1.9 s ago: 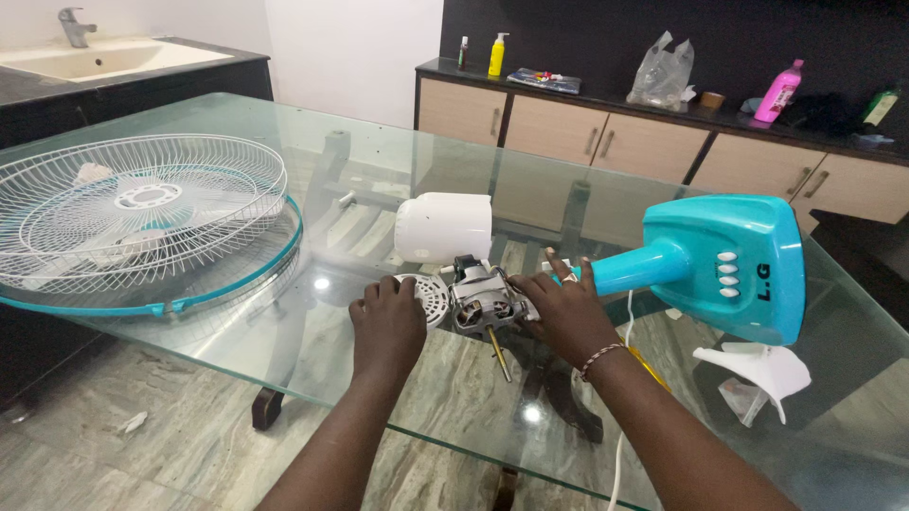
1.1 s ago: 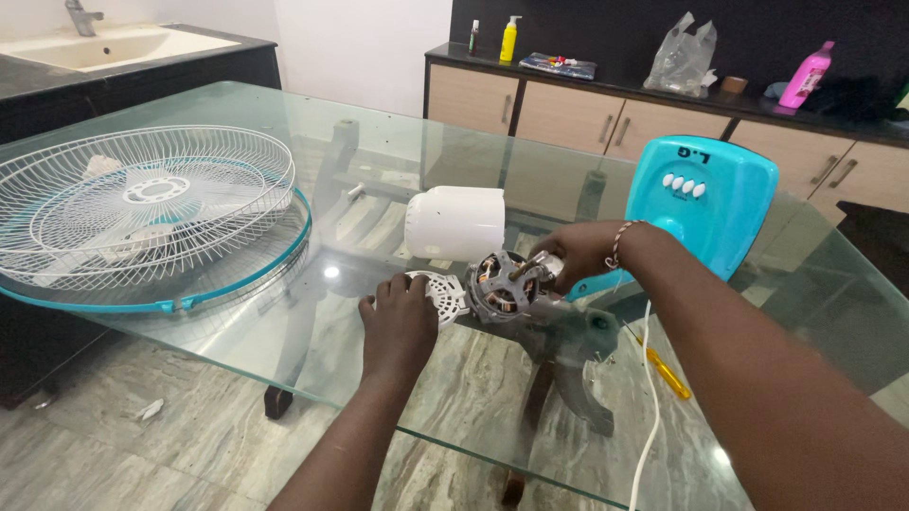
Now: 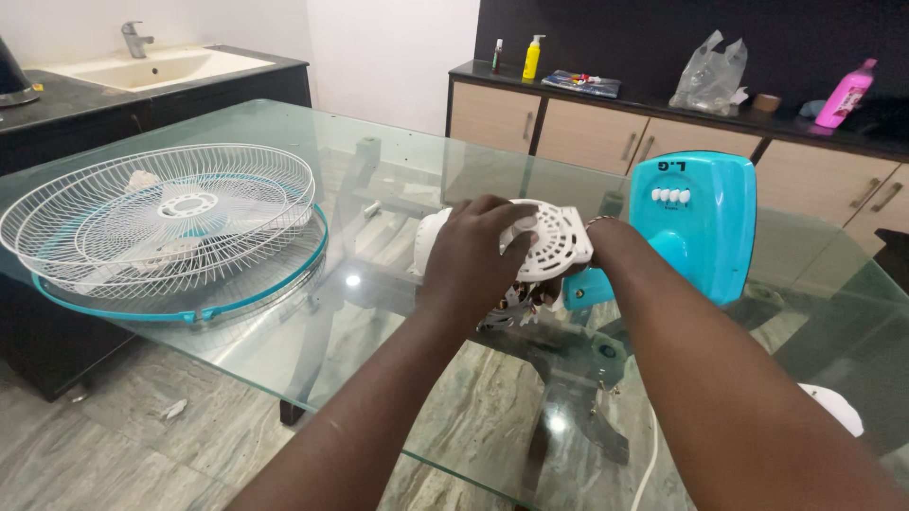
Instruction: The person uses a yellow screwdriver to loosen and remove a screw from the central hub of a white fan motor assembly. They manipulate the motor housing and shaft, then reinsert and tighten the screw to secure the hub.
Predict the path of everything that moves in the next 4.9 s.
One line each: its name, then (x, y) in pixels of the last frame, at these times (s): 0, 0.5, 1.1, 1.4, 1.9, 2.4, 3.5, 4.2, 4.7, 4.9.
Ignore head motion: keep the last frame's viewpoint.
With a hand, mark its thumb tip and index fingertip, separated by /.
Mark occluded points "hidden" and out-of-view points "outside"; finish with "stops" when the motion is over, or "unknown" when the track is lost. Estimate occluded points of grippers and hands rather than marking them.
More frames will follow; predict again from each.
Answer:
round white perforated motor cover: (544, 241) (530, 258) (524, 273) (518, 262) (514, 260) (517, 261) (516, 260) (521, 262) (528, 266) (522, 259)
left hand: (531, 237)/(529, 211) (520, 259)/(523, 231) (529, 247)/(509, 242) (522, 241)/(510, 238) (518, 265)/(503, 235) (523, 239)/(504, 241) (509, 236)/(504, 234) (514, 237)/(510, 238) (535, 261)/(521, 237) (540, 293)/(508, 223)
right hand: (542, 290)/(521, 262) (544, 290)/(523, 279) (552, 287)/(544, 289) (549, 281)/(531, 272) (542, 262)/(529, 242) (540, 266)/(529, 244) (604, 363)/(604, 357) (583, 265)/(572, 267) (545, 231)/(541, 245) (549, 231)/(544, 244)

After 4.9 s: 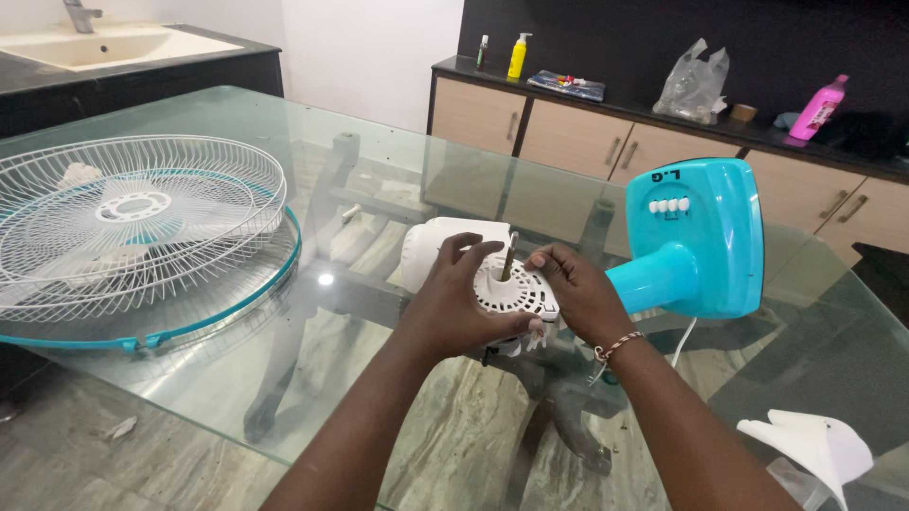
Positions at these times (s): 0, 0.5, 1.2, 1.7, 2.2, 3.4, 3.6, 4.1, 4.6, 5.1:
turquoise fan body with motor: (653, 278) (655, 273) (630, 256) (622, 252) (623, 253) (606, 256) stops
round white perforated motor cover: (510, 291) (505, 292) (535, 338) (528, 337) (525, 336) (516, 329) (518, 333) (517, 330) (515, 331) (526, 342)
left hand: (529, 329)/(496, 251) (533, 347)/(459, 257) (554, 381)/(512, 312) (555, 374)/(513, 320) (556, 377)/(499, 310) (557, 365)/(495, 297) (553, 369)/(505, 302) (558, 381)/(471, 293) (527, 360)/(477, 295) (543, 289)/(536, 284)
right hand: (538, 258)/(533, 271) (539, 262)/(535, 275) (549, 260)/(537, 274) (546, 240)/(532, 257) (562, 232)/(545, 237) (519, 337)/(506, 309) (521, 342)/(508, 312) (517, 340)/(516, 312) (512, 337)/(511, 306) (519, 337)/(518, 281)

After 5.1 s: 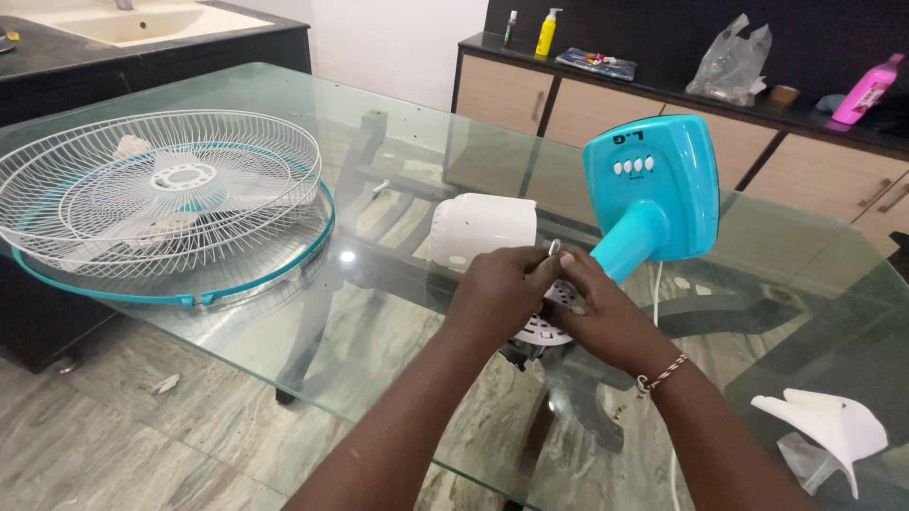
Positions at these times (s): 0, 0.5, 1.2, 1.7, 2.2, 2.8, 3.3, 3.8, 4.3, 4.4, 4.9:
round white perforated motor cover: (548, 312) (552, 316) (548, 310) (545, 311) (545, 311) (539, 302) (548, 309) (538, 304) (531, 297) stops
left hand: (569, 260)/(560, 257) (568, 278)/(567, 257) (559, 280)/(563, 253) (551, 277)/(551, 256) (551, 279)/(551, 259) (544, 273)/(543, 263) (558, 287)/(556, 266) (544, 314)/(552, 285) (542, 303)/(552, 275) (543, 291)/(550, 262) (538, 284)/(542, 265)
right hand: (541, 307)/(542, 254) (573, 275)/(558, 258) (576, 264)/(568, 253) (566, 245)/(559, 236) (565, 247)/(555, 236) (562, 248)/(553, 238) (570, 252)/(559, 241) (570, 253)/(560, 244) (564, 248)/(558, 237) (554, 245)/(549, 236) (563, 237)/(555, 228)

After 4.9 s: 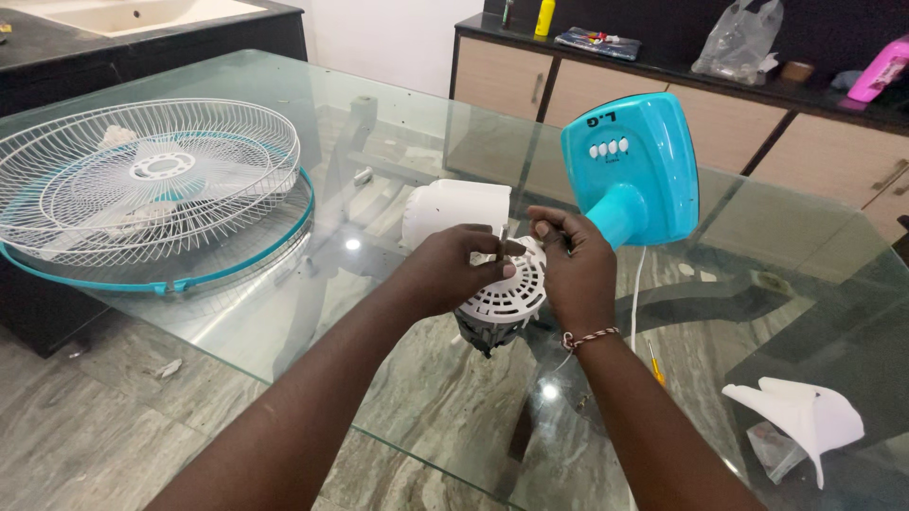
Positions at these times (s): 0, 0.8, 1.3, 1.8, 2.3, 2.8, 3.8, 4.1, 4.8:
turquoise fan body with motor: (614, 217) (619, 224) (619, 221) (626, 237) (608, 238) (600, 238) stops
round white perforated motor cover: (504, 285) (506, 286) (506, 284) (505, 297) (475, 290) (468, 288) stops
left hand: (514, 273)/(520, 254) (516, 313)/(498, 226) (533, 347)/(465, 243) (504, 353)/(473, 249) (477, 349)/(441, 242) (473, 339)/(415, 235) (478, 348)/(415, 241) (480, 352)/(417, 244) (481, 353)/(428, 246)
right hand: (541, 225)/(534, 215) (531, 236)/(522, 228) (536, 235)/(526, 230) (535, 254)/(525, 244) (505, 246)/(497, 235) (497, 244)/(485, 233) (486, 259)/(469, 243) (495, 259)/(474, 241) (485, 256)/(474, 240)

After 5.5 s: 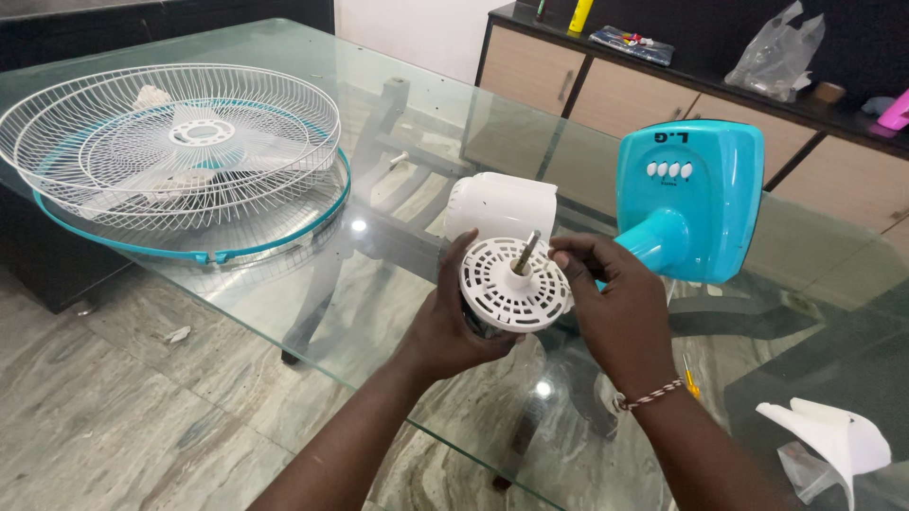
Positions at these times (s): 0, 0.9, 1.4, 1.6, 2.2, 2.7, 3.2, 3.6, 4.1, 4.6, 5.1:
round white perforated motor cover: (514, 282) (507, 279) (507, 279) (507, 277) (505, 278) (504, 273) (502, 265) (491, 252) (500, 262) stops
small metal screw: (550, 255) (528, 278) (523, 289) (523, 290) (519, 288) (521, 283) (517, 280) (504, 263) (513, 274) stops
left hand: (520, 338)/(468, 229) (517, 338)/(464, 229) (516, 336)/(469, 232) (517, 335)/(469, 232) (518, 335)/(471, 233) (516, 332)/(471, 231) (506, 322)/(471, 222) (500, 307)/(462, 210) (501, 320)/(470, 217) stops
right hand: (559, 259)/(554, 247) (536, 289)/(534, 275) (537, 303)/(528, 279) (541, 300)/(528, 284) (527, 299)/(527, 287) (526, 293)/(534, 285) (520, 289)/(531, 279) (508, 269)/(511, 259) (527, 279)/(516, 268) (523, 286)/(516, 270) (528, 281)/(523, 269)

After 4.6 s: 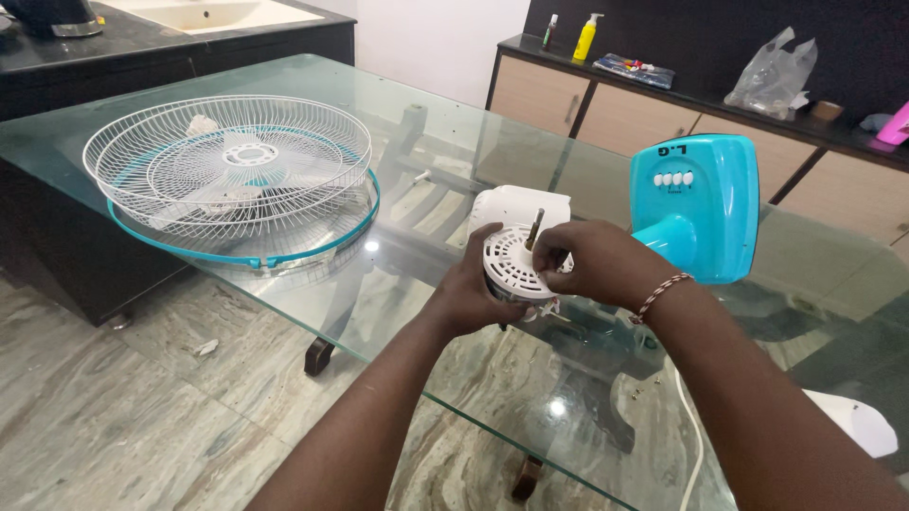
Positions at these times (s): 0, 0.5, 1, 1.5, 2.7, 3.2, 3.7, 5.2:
round white perforated motor cover: (524, 263) (524, 260) (526, 261) (522, 266) (533, 279) (531, 279) (532, 274) (536, 262)
left hand: (529, 310)/(498, 220) (525, 311)/(497, 224) (528, 312)/(497, 222) (534, 214)/(516, 205) (550, 230)/(549, 230) (549, 230)/(546, 226) (547, 226)/(544, 229) (542, 223)/(544, 228)
right hand: (546, 279)/(539, 265) (550, 275)/(545, 265) (543, 273)/(541, 263) (539, 270)/(538, 260) (550, 278)/(542, 273) (552, 279)/(546, 270) (552, 275)/(545, 266) (570, 254)/(581, 251)

